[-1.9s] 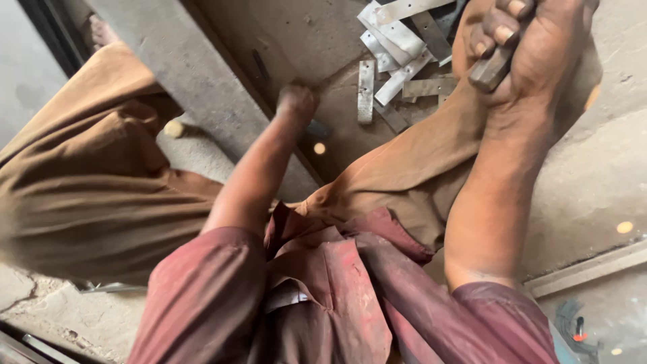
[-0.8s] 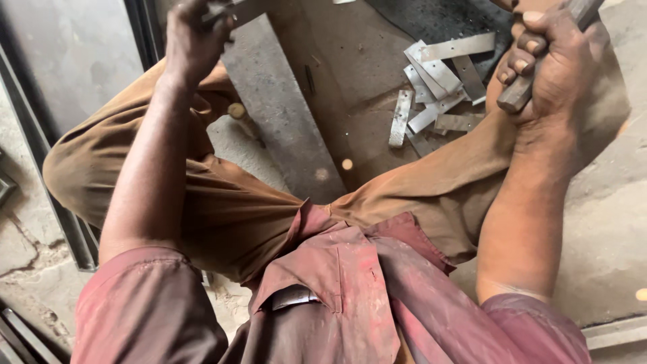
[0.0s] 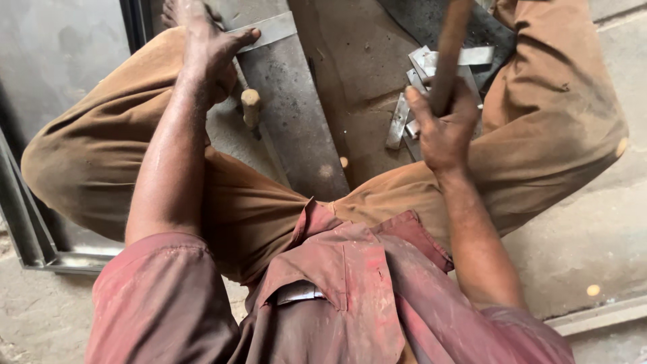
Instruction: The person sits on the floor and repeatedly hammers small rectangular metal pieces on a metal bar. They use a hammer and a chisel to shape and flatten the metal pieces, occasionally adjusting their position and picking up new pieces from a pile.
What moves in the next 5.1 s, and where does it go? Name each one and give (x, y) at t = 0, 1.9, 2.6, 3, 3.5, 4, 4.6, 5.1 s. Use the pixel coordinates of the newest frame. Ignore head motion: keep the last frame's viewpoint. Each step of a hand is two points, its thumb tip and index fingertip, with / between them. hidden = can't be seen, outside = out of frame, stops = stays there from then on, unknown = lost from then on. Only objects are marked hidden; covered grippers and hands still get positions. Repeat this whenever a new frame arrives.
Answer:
hammer with dark faceted handle: (441, 93) (534, 91) (595, 122) (579, 124) (608, 124) (616, 113) (577, 100) (578, 110)
silver metal strip with holes: (397, 121) (397, 121) (379, 70) (353, 41) stops
shiny metal strip with bent end: (416, 125) (416, 125) (416, 125) (416, 125) (394, 72) (394, 65) (393, 56) (393, 56)
tarnished brownish metal strip: (449, 119) (449, 119) (449, 119) (449, 119) (381, 83) (383, 39) (362, 55) hidden
dark gray metal strip: (413, 148) (413, 148) (413, 148) (413, 148) (410, 105) stops
right hand: (414, 86)/(430, 84) (537, 26)/(534, 45) outside outside/(643, 92) outside outside (641, 45)/(613, 73) (632, 69)/(605, 92)

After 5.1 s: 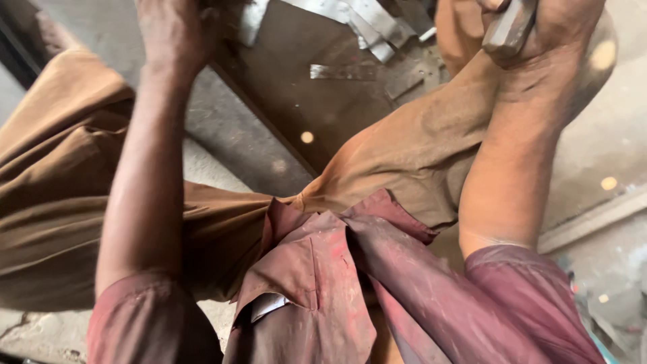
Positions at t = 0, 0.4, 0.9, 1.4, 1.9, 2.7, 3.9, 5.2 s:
hammer with dark faceted handle: (510, 28) (542, 51) (513, 20) (480, 48) (358, 74) (355, 45) (507, 42) (521, 75)
tarnished brownish metal strip: hidden hidden hidden (173, 19) (139, 48) (142, 50) hidden hidden
left hand: (221, 15)/(213, 3) (319, 64)/(324, 48) unknown
right hand: outside outside outside outside (317, 72)/(343, 66) outside outside outside

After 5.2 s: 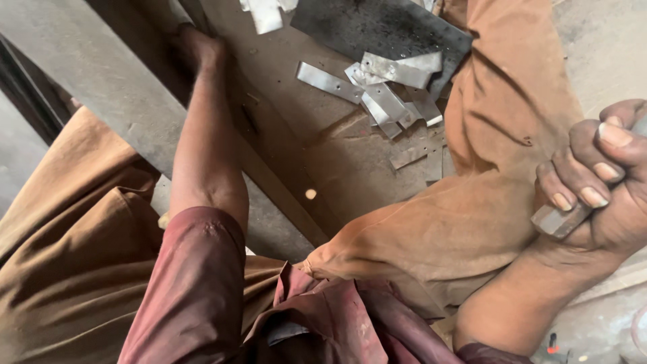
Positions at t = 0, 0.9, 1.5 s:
hammer with dark faceted handle: (561, 216) (596, 202) (606, 201)
silver metal strip with holes: hidden (297, 78) (280, 71)
shiny metal strip with bent end: (330, 83) (330, 83) (335, 43)
left hand: (184, 18)/(181, 22) (275, 87)/(297, 55) (368, 88)/(379, 56)
right hand: (616, 134)/(616, 150) outside outside

